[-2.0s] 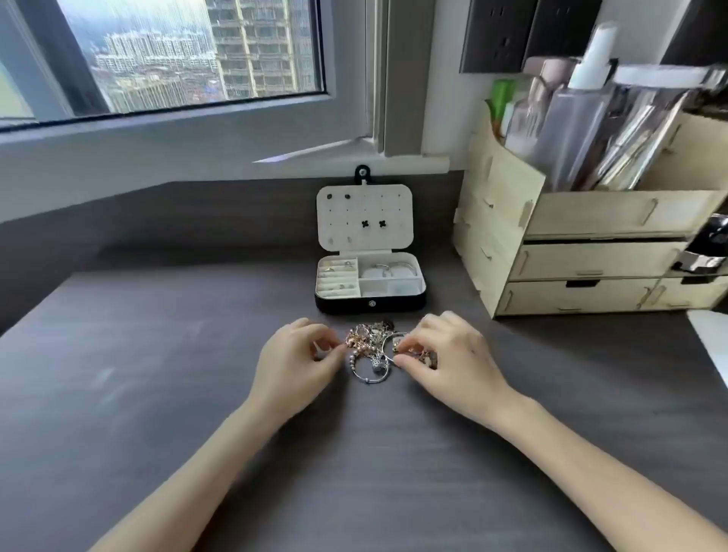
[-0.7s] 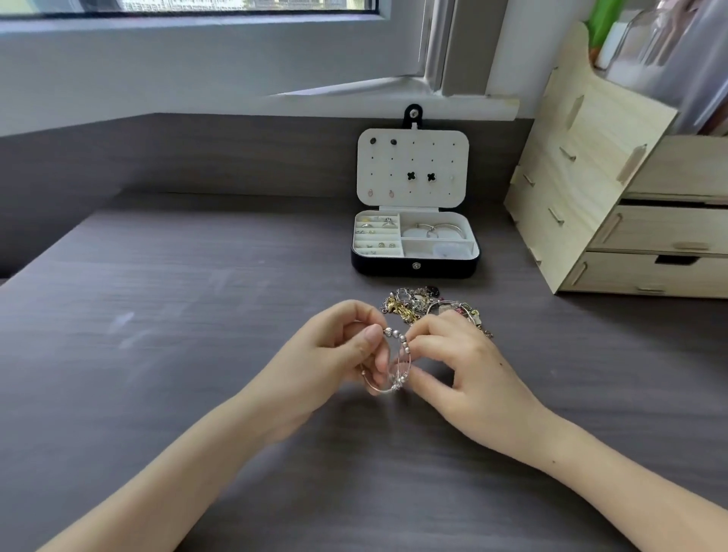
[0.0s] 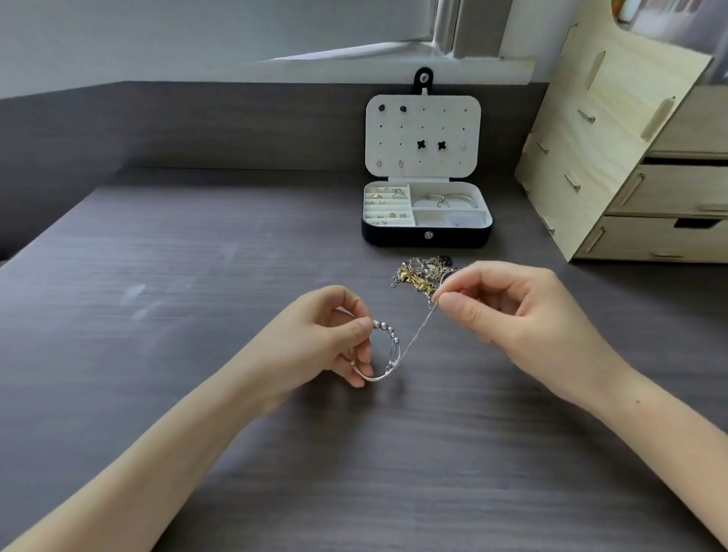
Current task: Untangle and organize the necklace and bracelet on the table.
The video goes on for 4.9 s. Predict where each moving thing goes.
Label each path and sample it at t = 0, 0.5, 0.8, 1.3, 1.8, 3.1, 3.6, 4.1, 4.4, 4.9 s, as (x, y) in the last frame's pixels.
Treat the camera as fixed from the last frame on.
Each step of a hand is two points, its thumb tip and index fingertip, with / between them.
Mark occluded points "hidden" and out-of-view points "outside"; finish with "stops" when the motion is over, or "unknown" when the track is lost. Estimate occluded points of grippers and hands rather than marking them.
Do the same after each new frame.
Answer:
beaded silver bangle: (375, 351) (385, 328) (366, 307) (399, 327) (395, 335) (414, 316) (424, 304) (408, 347) (414, 330) (438, 296)
silver necklace with round pendant: (416, 333) (430, 346) (419, 345) (447, 376) (442, 382) (420, 344) (427, 326) (417, 343) (408, 345) (434, 309)
left hand: (372, 320)/(371, 329) (374, 308)/(370, 310) (356, 284)/(352, 287) (390, 309)/(385, 305) (388, 314)/(385, 310) (396, 332)/(409, 298) (412, 348)/(382, 325) (406, 338)/(401, 332) (385, 314)/(383, 294) (402, 331)/(394, 334)
right hand: (436, 299)/(431, 303) (466, 338)/(453, 339) (471, 366)/(445, 368) (419, 327)/(388, 323) (427, 322)/(417, 336) (435, 307)/(428, 330) (437, 300)/(439, 317) (412, 324)/(412, 354) (429, 317)/(429, 345) (452, 286)/(448, 309)

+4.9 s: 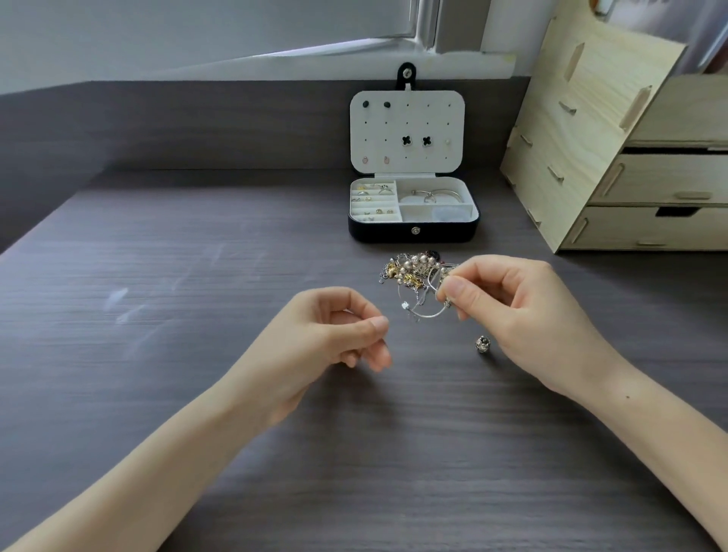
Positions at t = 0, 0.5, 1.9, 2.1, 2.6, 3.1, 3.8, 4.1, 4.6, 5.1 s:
beaded silver bangle: (424, 289) (419, 294) (378, 340) (364, 336) (340, 320) (301, 288) (361, 295) stops
silver necklace with round pendant: (421, 303) (415, 304) (409, 355) (411, 336) (419, 316) (447, 327) (429, 306) (272, 200) (200, 261) (203, 264)
left hand: (390, 326)/(381, 329) (422, 321)/(411, 345) (396, 312)/(390, 326) (379, 307)/(371, 323) (349, 288)/(345, 305) (308, 260)/(307, 276) (414, 205)/(445, 259) (233, 179)/(215, 216) (155, 240)/(149, 263) (148, 239)/(142, 252)
right hand: (438, 279)/(435, 303) (438, 282)/(434, 304) (408, 313)/(394, 331) (425, 315)/(411, 313) (472, 304)/(478, 315) (480, 310)/(487, 321) (417, 228)/(424, 238) (341, 229)/(339, 237) (254, 248)/(244, 243) (257, 270)/(272, 264)

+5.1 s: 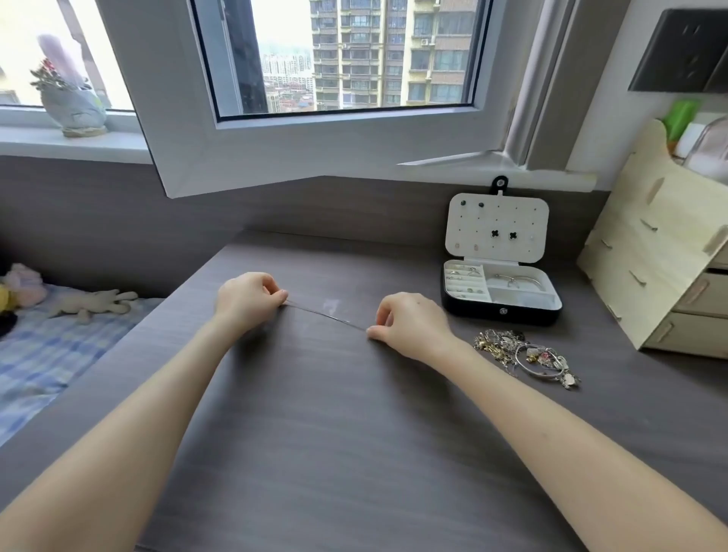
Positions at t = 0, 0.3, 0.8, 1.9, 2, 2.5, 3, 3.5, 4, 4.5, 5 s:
beaded silver bangle: (453, 360) (455, 360) (459, 359) (453, 324) stops
silver necklace with round pendant: (326, 315) (339, 319) (309, 310) stops
plain silver bangle: (540, 361) (540, 361) (538, 359) (599, 324) (610, 316) (651, 266) (605, 344) (497, 401) (478, 351) (466, 349) (483, 362)
thin silver necklace with small charm: hidden hidden hidden hidden hidden (651, 309) (619, 397) (540, 441) (497, 390) (497, 375) (499, 400)
tangled gold and silver chain: (496, 348) (496, 348) (496, 348) (515, 348) (520, 340) (501, 351) stops
left hand: (283, 289)/(277, 298) (289, 288)/(283, 283) (481, 365)/(469, 359) (512, 333)/(507, 330) (531, 331)/(534, 328) (610, 309)/(626, 295) (488, 358)/(521, 360) (500, 397)/(497, 393) (464, 331)/(483, 344) (457, 329)/(467, 345) (469, 338)/(482, 355)
right hand: (368, 326)/(378, 323) (384, 316)/(389, 308) (522, 370)/(532, 372) (603, 323)/(601, 332) (612, 315)/(612, 322) (665, 265)/(664, 279) (610, 358)/(628, 368) (500, 395)/(509, 404) (478, 416)/(466, 395) (511, 387)/(491, 395) (509, 377)/(501, 380)

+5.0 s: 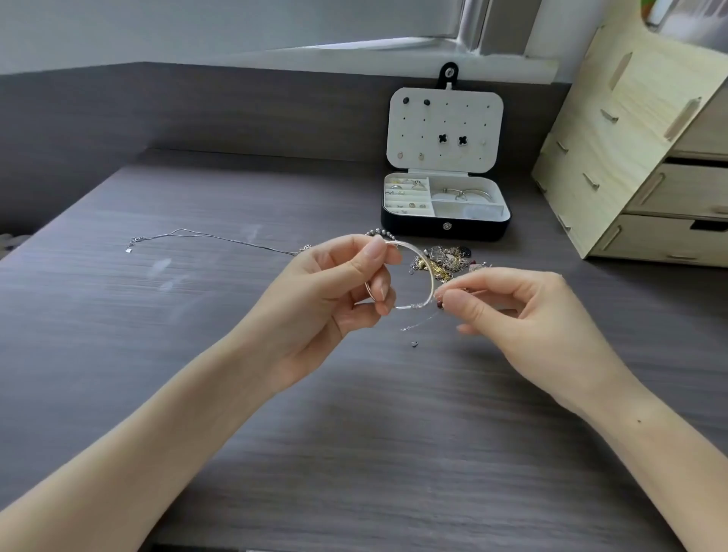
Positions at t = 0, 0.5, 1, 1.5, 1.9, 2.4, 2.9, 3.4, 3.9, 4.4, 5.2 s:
plain silver bangle: (403, 275) (379, 255) (395, 247) (423, 240) (397, 233) (392, 235) (404, 236) (410, 243) (404, 266) (424, 298) (405, 267)
thin silver necklace with small charm: (424, 319) (416, 286) (373, 331) (431, 305) (436, 314) (433, 275) (435, 266) (460, 257) (447, 264) (434, 280) (385, 349)
left hand: (387, 248)/(401, 267) (362, 229)/(376, 239) (370, 222)/(389, 233) (395, 212)/(417, 221) (373, 204)/(390, 215) (369, 207)/(386, 215) (377, 208)/(400, 218) (386, 218)/(407, 227) (407, 228)/(411, 257) (428, 252)/(427, 287) (407, 225)/(391, 255)
right hand: (440, 293)/(431, 297) (453, 295)/(429, 303) (447, 288)/(427, 292) (425, 314)/(393, 298) (443, 332)/(409, 282) (446, 302)/(431, 296) (463, 270)/(439, 290) (488, 250)/(456, 270) (459, 261)/(437, 273) (436, 276)/(432, 273) (441, 303)/(438, 303)

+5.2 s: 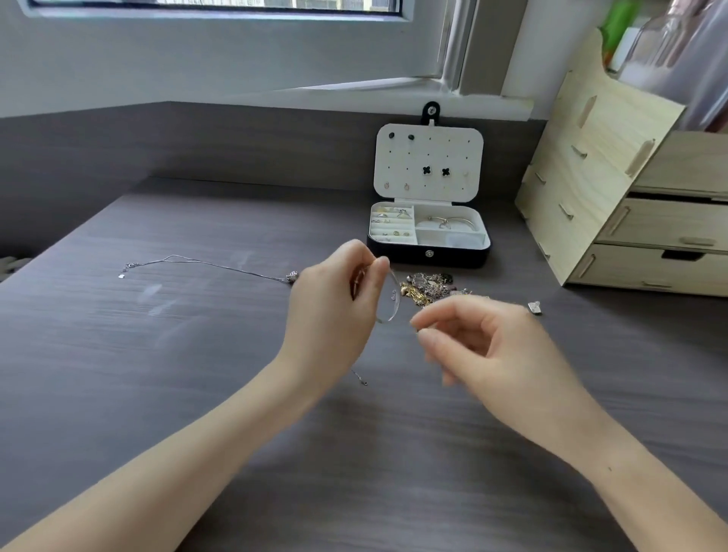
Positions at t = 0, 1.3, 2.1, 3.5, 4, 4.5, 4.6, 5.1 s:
plain silver bangle: (381, 295) (387, 309) (391, 304) (380, 300) (416, 340) (410, 317) (405, 312) (382, 315)
thin silver necklace with small charm: (359, 376) (360, 375) (377, 347) (402, 324) (411, 345) (403, 358) (389, 355) (431, 317)
left hand: (383, 255)/(367, 283) (388, 267)/(375, 299) (393, 261)/(388, 295) (376, 259)/(367, 289) (416, 303)/(414, 334) (406, 282)/(410, 313) (401, 275)/(405, 306) (382, 278)/(376, 307)
right hand: (414, 331)/(409, 331) (430, 310)/(424, 310) (397, 375)/(385, 353) (421, 325)/(429, 297) (422, 321)/(413, 292) (431, 361)/(403, 317) (401, 368)/(388, 328) (420, 290)/(417, 304)

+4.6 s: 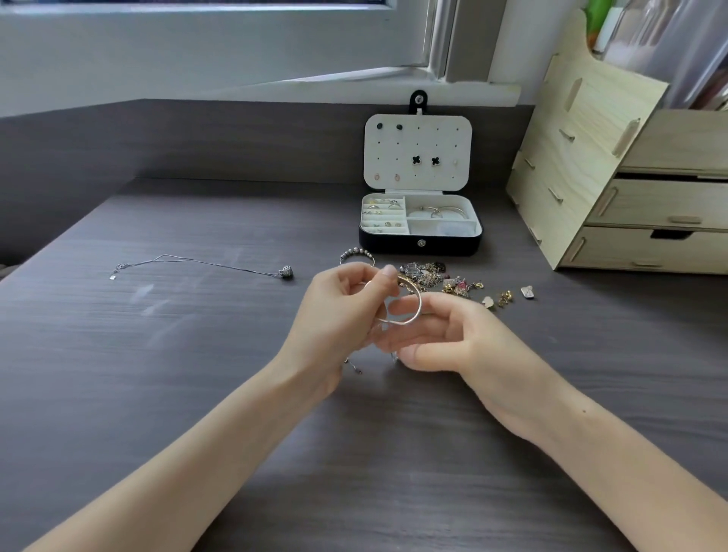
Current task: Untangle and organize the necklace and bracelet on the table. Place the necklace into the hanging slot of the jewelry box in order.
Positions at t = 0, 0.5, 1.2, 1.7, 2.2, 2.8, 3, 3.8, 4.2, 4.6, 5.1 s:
plain silver bangle: (397, 300) (375, 305) (376, 334) (376, 334) (445, 300) (512, 267) (507, 252) (504, 261) stops
thin silver necklace with small charm: (384, 345) (423, 304) (352, 222) (201, 287) (227, 290) (187, 290) stops
tangled gold and silver chain: (407, 281) (407, 281) (407, 281) (407, 281) (407, 281) (419, 291) (405, 281) (405, 318) (399, 314) (389, 322) (401, 380)
left hand: (393, 265)/(398, 295) (375, 268)/(370, 297) (334, 218)/(373, 250) (144, 262)/(142, 276) (190, 261)/(190, 262) (388, 294)/(410, 296) (378, 297)/(412, 298) (363, 344)/(388, 352) (373, 346)/(385, 351) (355, 362)/(338, 353) (343, 402)/(325, 394)
right hand: (396, 357)/(382, 317) (411, 277)/(408, 292) (358, 170)/(359, 196) (257, 290)/(258, 299) (292, 331)/(313, 325) (501, 294)/(514, 297) (499, 254)/(509, 255) (411, 359)/(420, 351) (458, 330)/(447, 326) (409, 331)/(413, 326) (437, 397)/(444, 404)

